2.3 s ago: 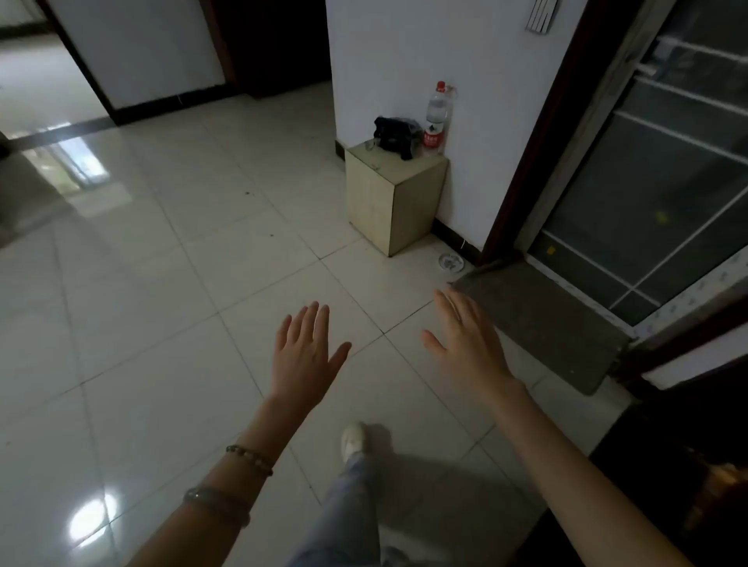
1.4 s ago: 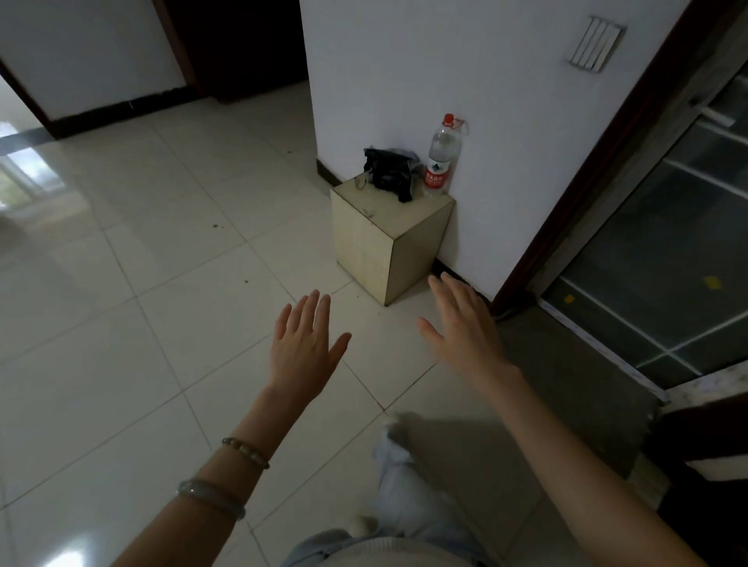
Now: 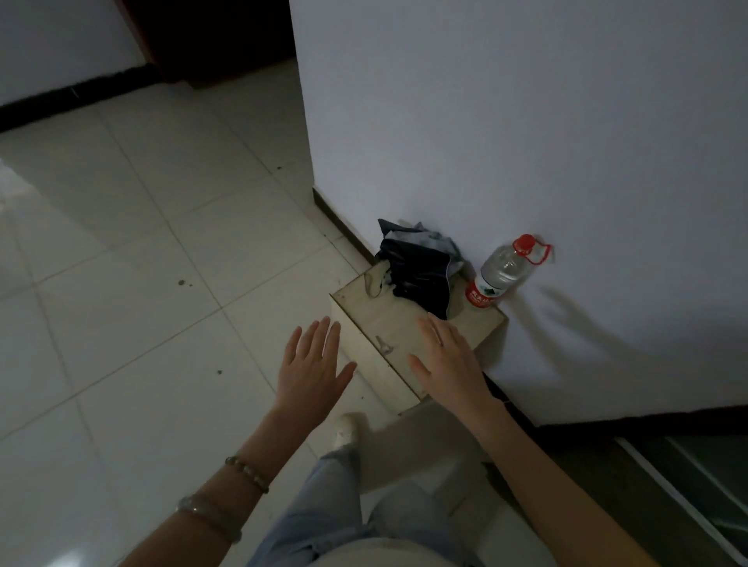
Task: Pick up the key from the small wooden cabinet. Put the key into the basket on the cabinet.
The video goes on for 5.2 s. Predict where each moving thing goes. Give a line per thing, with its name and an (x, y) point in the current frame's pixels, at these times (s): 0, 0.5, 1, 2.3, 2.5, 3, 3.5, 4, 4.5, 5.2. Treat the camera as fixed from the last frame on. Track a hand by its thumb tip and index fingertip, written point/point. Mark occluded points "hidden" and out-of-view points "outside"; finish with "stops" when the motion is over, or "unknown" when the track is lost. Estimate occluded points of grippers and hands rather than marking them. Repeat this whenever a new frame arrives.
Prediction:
silver key with ring: (385, 346) (385, 346) (385, 346) (355, 255) (333, 249) (248, 205) (126, 90) (100, 22) outside outside
left hand: (354, 361)/(332, 322) (344, 348)/(325, 321) (351, 358)/(336, 340) (323, 301)/(294, 271) (305, 292)/(268, 265) (212, 236)/(171, 212) (103, 123)/(79, 110) (83, 51)/(67, 45) outside outside
right hand: (409, 353)/(421, 314) (406, 344)/(408, 319) (398, 354)/(394, 341) (355, 238)/(350, 239) (331, 227)/(328, 233) (245, 183)/(238, 187) (127, 73)/(118, 74) (101, 8)/(97, 11) outside outside

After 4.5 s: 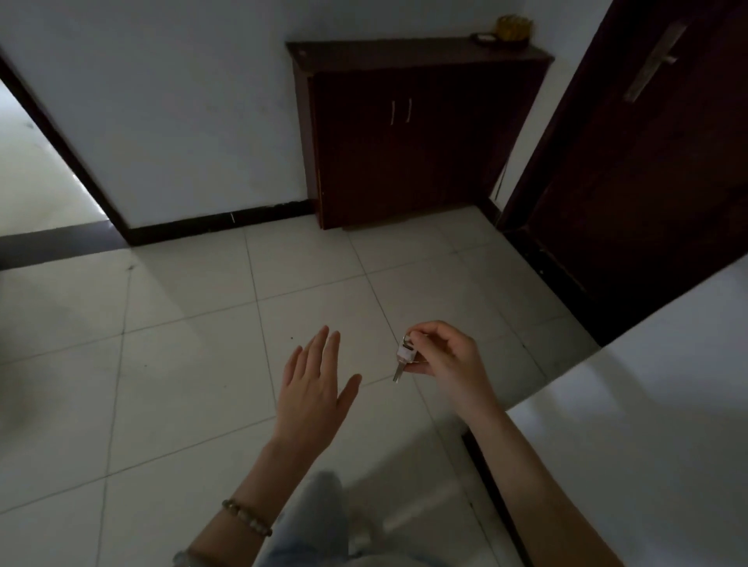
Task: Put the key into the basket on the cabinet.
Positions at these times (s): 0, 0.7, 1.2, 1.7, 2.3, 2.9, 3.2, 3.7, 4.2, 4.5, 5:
silver key with ring: (404, 355) (408, 174) (466, 133) (516, 100) (532, 59) (535, 37) (537, 23) (523, 12) (509, 36) stops
left hand: (359, 371)/(332, 338) (375, 178)/(365, 161) (435, 141)/(430, 121) (483, 109)/(477, 92) (510, 63)/(506, 48) (518, 43)/(514, 29) (522, 31)/(515, 18) (513, 27)/(506, 16) (505, 31)/(498, 20) (505, 30)/(496, 20) (509, 12)/outside
right hand: (412, 336)/(406, 341) (415, 161)/(410, 157) (472, 125)/(469, 117) (522, 92)/(520, 86) (539, 51)/(537, 47) (539, 31)/(538, 25) (541, 17)/(540, 11) (526, 3)/(523, 4) (509, 28)/(506, 30) (514, 22)/(509, 22) (522, 4)/outside

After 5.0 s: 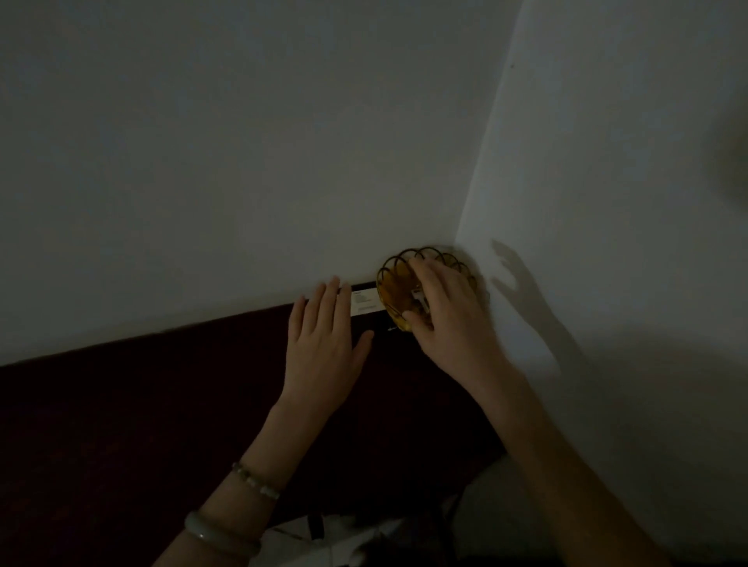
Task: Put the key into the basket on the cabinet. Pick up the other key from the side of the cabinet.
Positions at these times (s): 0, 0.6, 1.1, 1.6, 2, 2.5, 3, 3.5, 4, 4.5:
left hand: (365, 332)/(340, 288) (429, 518)/(383, 458) outside unknown
right hand: (406, 313)/(414, 259) (483, 494)/(498, 416) outside unknown

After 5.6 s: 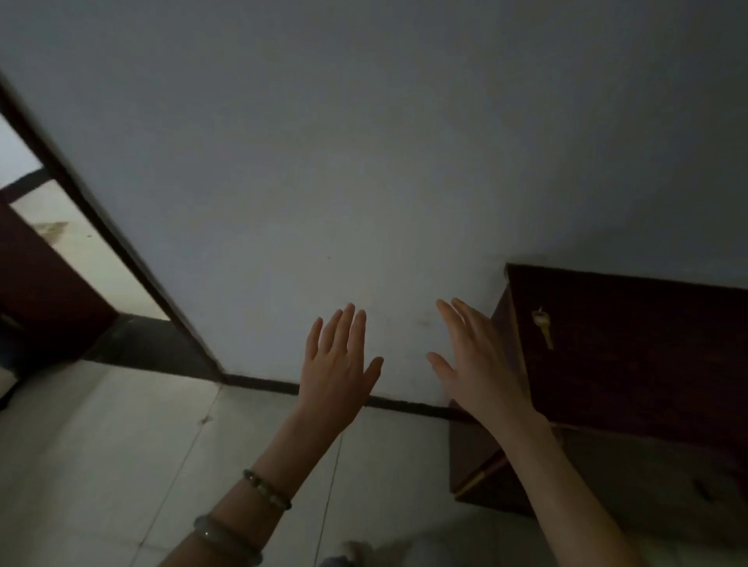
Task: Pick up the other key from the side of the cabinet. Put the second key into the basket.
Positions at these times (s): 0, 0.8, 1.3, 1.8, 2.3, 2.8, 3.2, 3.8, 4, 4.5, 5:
brass key: (543, 326) (543, 326) (540, 316) (548, 300) (577, 354) (624, 491) outside outside outside outside outside
left hand: (383, 352)/(357, 306) (489, 299)/(490, 267) (499, 317)/(513, 289) (507, 303)/(525, 277) (517, 372)/(534, 362) (545, 400)/(547, 383) outside/(655, 562) outside outside outside outside
right hand: (426, 348)/(438, 294) (548, 307)/(566, 299) (544, 313)/(547, 317) (547, 298)/(553, 298) (586, 355)/(592, 357) (640, 499)/(647, 503) outside outside outside outside outside

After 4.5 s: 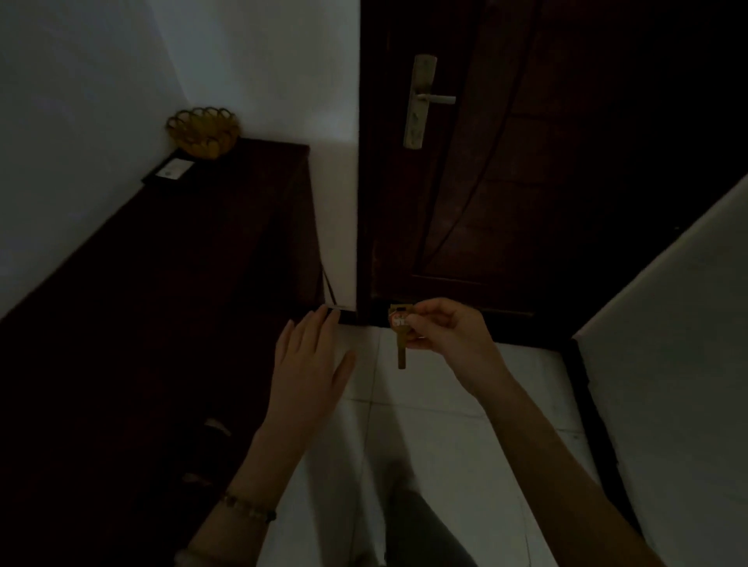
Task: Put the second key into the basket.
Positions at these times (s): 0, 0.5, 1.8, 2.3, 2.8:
brass key: (401, 331) (369, 189) (218, 93) (202, 129) (212, 139)
left hand: (353, 349)/(332, 317) (337, 214)/(318, 191) (222, 144)/(217, 125) (224, 137)/(225, 135) (222, 135)/(224, 138)
right hand: (408, 319)/(408, 313) (372, 185)/(371, 181) (216, 94)/(218, 91) (203, 129)/(200, 130) (213, 127)/(205, 127)

